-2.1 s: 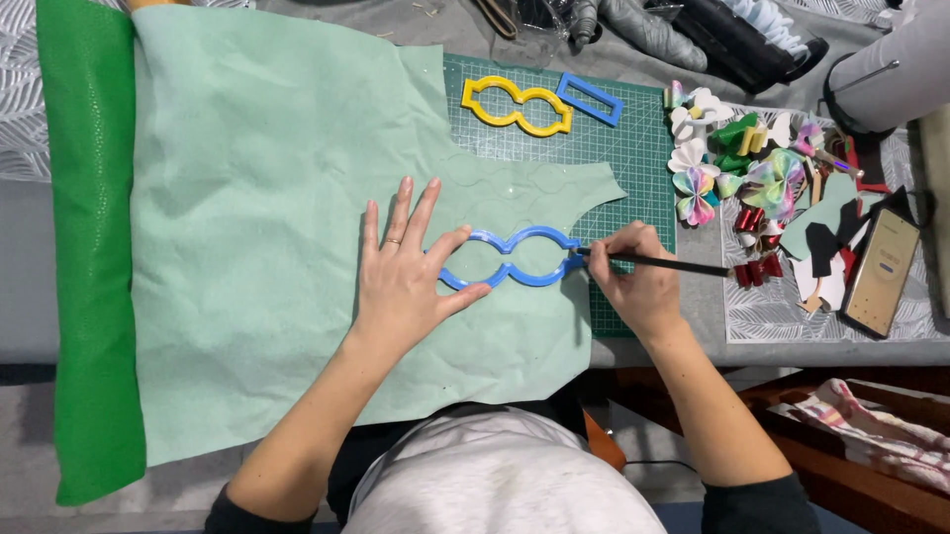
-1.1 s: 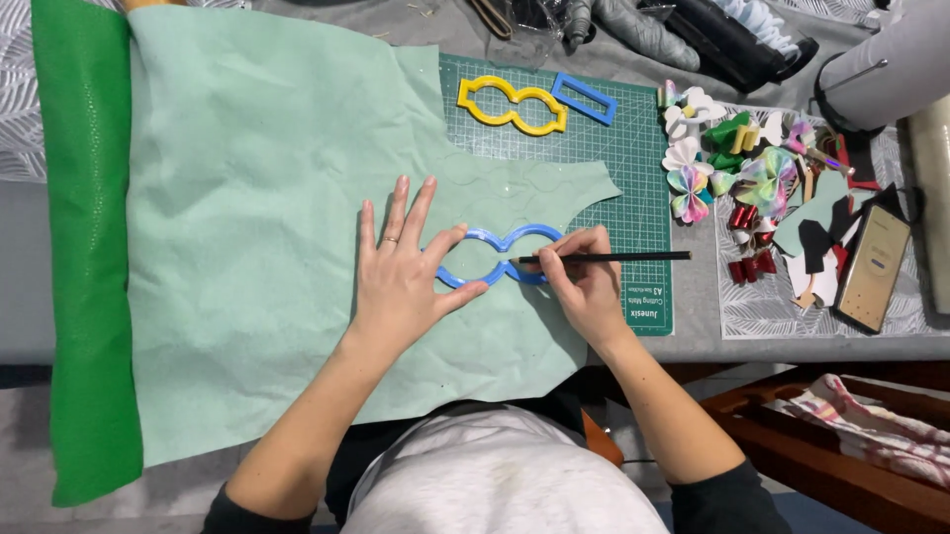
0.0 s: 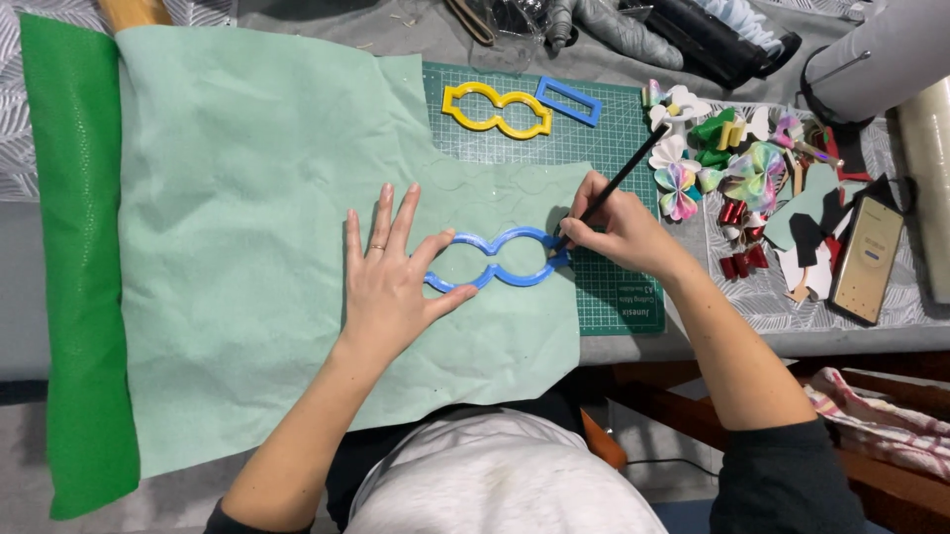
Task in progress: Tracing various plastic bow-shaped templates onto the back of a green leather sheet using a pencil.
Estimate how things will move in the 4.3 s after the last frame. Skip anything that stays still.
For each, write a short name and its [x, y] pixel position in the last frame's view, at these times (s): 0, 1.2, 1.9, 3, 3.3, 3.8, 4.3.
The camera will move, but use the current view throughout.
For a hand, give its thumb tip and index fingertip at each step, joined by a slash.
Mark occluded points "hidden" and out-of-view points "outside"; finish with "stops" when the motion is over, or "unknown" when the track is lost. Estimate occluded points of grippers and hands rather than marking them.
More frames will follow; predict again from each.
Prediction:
black pencil: [610, 188] [630, 138] [656, 160] [531, 197] [531, 196] [533, 194] [538, 191]
blue bow-shaped template: [491, 260] [473, 93] [497, 92] stops
blue rectangular template: [568, 101] [568, 101] [627, 111] [456, 199] stops
left hand: [474, 293]/[447, 240] [454, 123]/[428, 66] [443, 111]/[433, 66] [438, 223]/[428, 191] stops
right hand: [564, 227]/[582, 218] [596, 137]/[614, 90] [635, 141]/[658, 123] [485, 218]/[482, 182] [486, 215]/[481, 179] [492, 208]/[481, 173] [496, 207]/[484, 173]

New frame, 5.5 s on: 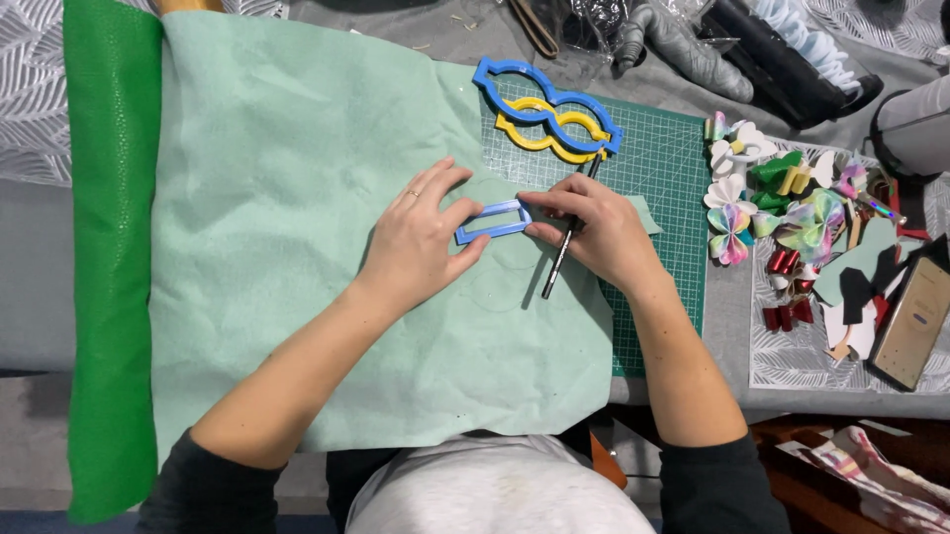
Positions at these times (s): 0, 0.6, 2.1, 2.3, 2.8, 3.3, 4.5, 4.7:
black pencil: [573, 224] [590, 189] [534, 204] [534, 223] [776, 295] [775, 379] [681, 402] [653, 398]
blue rectangular template: [491, 223] [494, 226] [490, 232] [490, 232] [426, 162] [361, 300] [567, 368] [568, 361]
left hand: [481, 240]/[473, 214] [483, 245]/[473, 222] [482, 241]/[468, 222] [478, 243]/[468, 222] [422, 193]/[405, 161] [353, 325]/[326, 286] [551, 391]/[550, 350] [553, 386]/[554, 347]
right hand: [528, 234]/[521, 197] [550, 206]/[561, 190] [487, 223]/[505, 214] [481, 228]/[499, 222] [705, 259]/[734, 264] [725, 341]/[748, 345] [658, 357]/[660, 337] [604, 375]/[621, 340]

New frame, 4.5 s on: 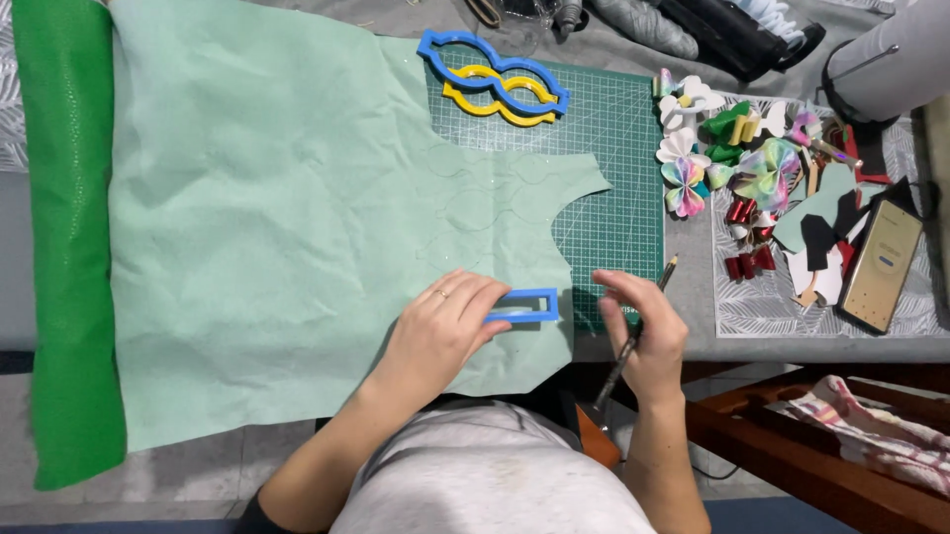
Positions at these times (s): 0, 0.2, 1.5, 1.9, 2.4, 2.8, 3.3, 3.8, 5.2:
black pencil: [635, 332] [610, 331] [618, 260] [618, 258] [620, 258] [673, 266] [661, 267] [599, 275] [596, 296]
blue rectangular template: [520, 306] [524, 303] [547, 256] [547, 259] [547, 260] [548, 261] [546, 263] [546, 263] [543, 273]
left hand: [508, 330]/[502, 290] [512, 329]/[509, 290] [532, 279]/[519, 249] [532, 284]/[522, 255] [533, 284]/[525, 257] [535, 285]/[527, 257] [535, 286]/[528, 259] [530, 292]/[526, 260] [529, 295]/[526, 255]
right hand: [612, 292]/[611, 272] [562, 316]/[575, 278] [569, 267]/[566, 230] [569, 269]/[565, 232] [570, 269]/[570, 232] [648, 234]/[621, 220] [605, 249]/[628, 249] [541, 266]/[564, 265] [558, 287]/[552, 245]

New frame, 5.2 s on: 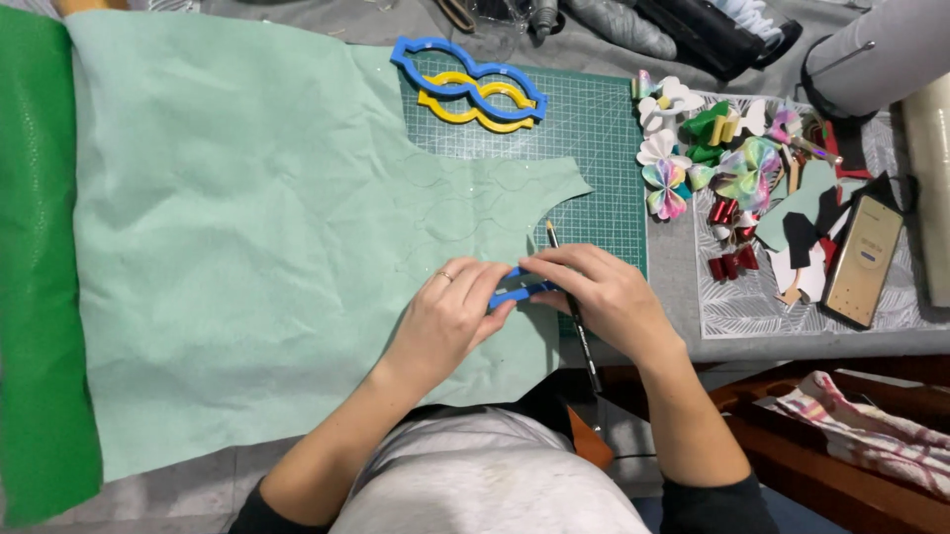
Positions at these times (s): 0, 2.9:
black pencil: [574, 309] [586, 122]
blue rectangular template: [521, 286] [561, 148]
left hand: [507, 310]/[502, 269] [417, 362]/[414, 341]
right hand: [536, 301]/[527, 259] outside

